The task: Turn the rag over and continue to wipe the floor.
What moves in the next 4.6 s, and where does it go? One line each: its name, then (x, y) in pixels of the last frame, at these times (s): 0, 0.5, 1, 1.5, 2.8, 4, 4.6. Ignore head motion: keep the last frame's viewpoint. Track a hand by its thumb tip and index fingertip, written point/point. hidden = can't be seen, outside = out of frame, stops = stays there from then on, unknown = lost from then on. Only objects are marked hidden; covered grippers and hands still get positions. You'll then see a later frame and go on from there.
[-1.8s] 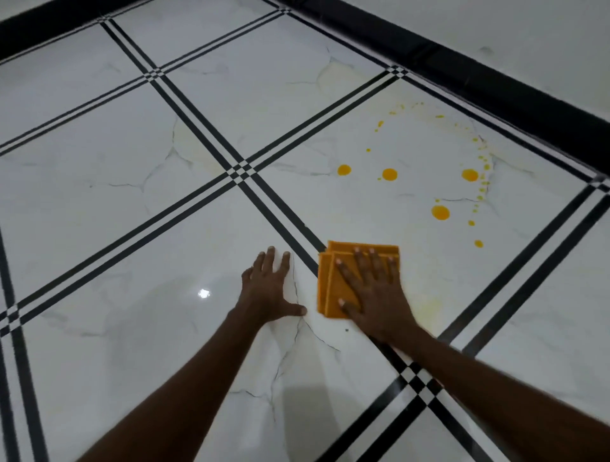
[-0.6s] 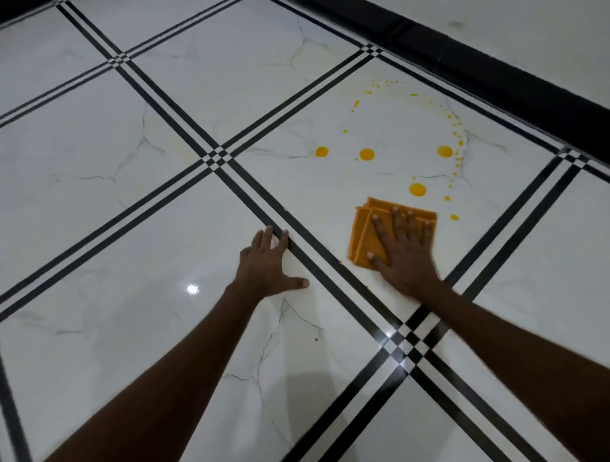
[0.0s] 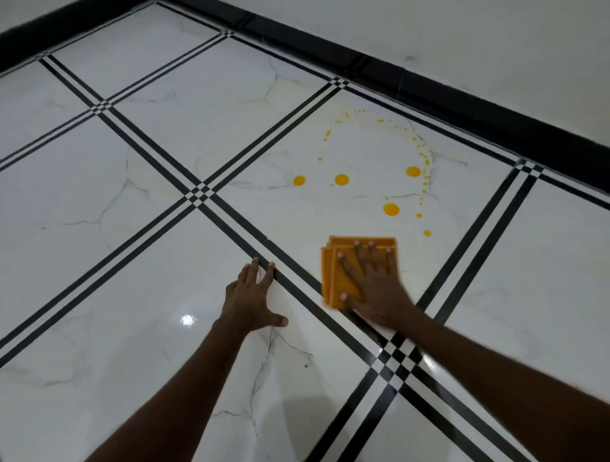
orange rag: (358, 272) (350, 296) (403, 272) (388, 274) (374, 241) (379, 241) (398, 263)
left hand: (289, 316)/(271, 258) (288, 317)/(271, 258) (287, 318)/(270, 258) (292, 306)/(271, 259) (318, 303)/(303, 241) stops
right hand: (342, 294)/(343, 255) (368, 283)/(389, 280) (406, 243)/(414, 238) (375, 272)/(381, 248) (349, 241)/(367, 215) (353, 243)/(365, 213) (372, 268)/(383, 234)

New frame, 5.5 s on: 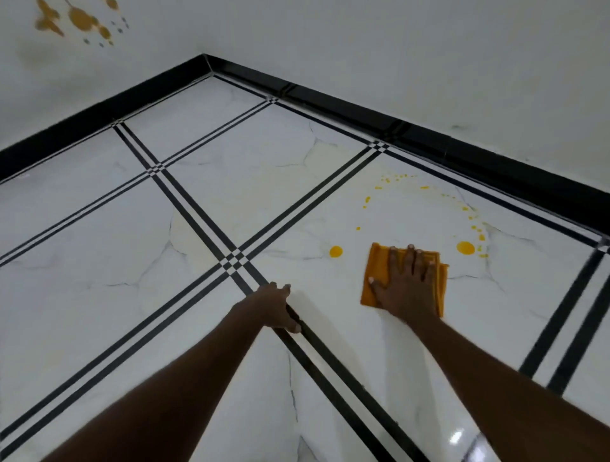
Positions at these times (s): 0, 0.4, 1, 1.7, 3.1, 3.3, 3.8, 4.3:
orange rag: (404, 279) (392, 275) (362, 231) (393, 225) (449, 200) (434, 229) (458, 262) (451, 266)
left hand: (299, 329)/(286, 281) (301, 313)/(299, 250) (292, 284)/(292, 225) (310, 256)/(306, 207) (332, 263)/(334, 203) (333, 262)/(334, 203) (379, 270)/(374, 213) (374, 269)/(370, 215)
right hand: (373, 279)/(395, 255) (363, 277)/(381, 253) (333, 234)/(359, 211) (368, 225)/(392, 209) (430, 193)/(455, 186) (411, 217)/(443, 210) (433, 247)/(469, 238) (427, 251)/(464, 243)

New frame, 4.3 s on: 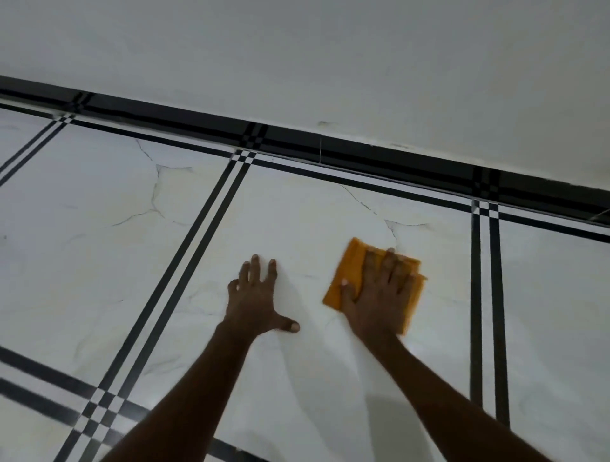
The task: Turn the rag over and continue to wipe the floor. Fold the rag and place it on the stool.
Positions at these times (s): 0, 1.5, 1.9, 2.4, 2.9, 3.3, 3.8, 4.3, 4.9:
orange rag: (375, 286) (319, 278) (251, 318) (243, 280) hidden hidden hidden hidden hidden
left hand: (300, 327)/(270, 257) (221, 379)/(178, 310) (215, 377)/(148, 324) (186, 379)/(151, 323) unknown
right hand: (347, 279)/(376, 253) (296, 293)/(302, 255) (229, 340)/(228, 294) (217, 293)/(220, 259) unknown

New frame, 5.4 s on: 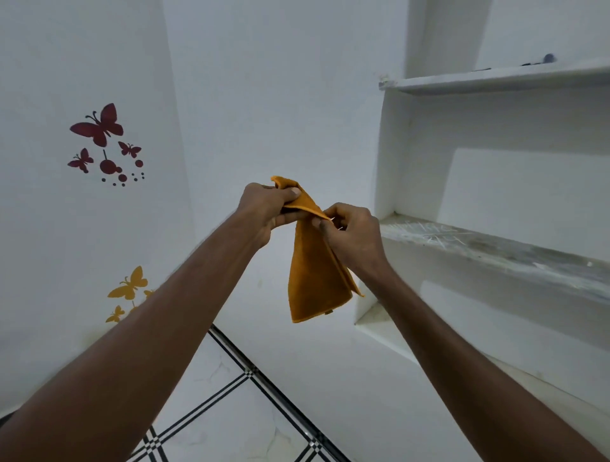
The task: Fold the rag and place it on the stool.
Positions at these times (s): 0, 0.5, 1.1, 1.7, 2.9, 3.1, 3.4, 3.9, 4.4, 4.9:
orange rag: (317, 255) (319, 267) (335, 239) (321, 238) (325, 265) (330, 257) (361, 241) (409, 280) outside hidden
left hand: (298, 192)/(293, 194) (324, 234)/(318, 226) (263, 210)/(256, 204) (256, 201)/(250, 192) (305, 213)/(298, 219) (352, 199)/(332, 217) (362, 205)/(357, 202) (370, 223)/(374, 221) (565, 421)/(553, 422) unknown
right hand: (315, 214)/(318, 219) (328, 221)/(324, 228) (404, 185)/(399, 186) (391, 206)/(395, 201) (347, 218)/(349, 223) (364, 191)/(340, 217) (415, 197)/(387, 211) (464, 237)/(416, 246) outside unknown

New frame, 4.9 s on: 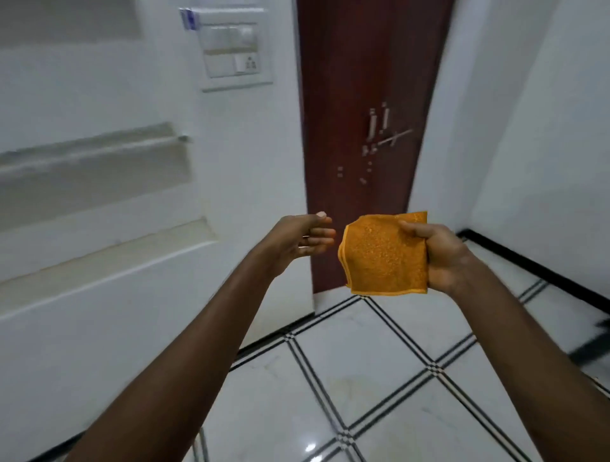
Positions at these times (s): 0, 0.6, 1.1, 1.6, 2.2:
orange rag: (384, 254) outside outside outside outside
left hand: (325, 216)/(330, 224) outside outside outside outside
right hand: (399, 224)/(385, 227) outside outside outside outside

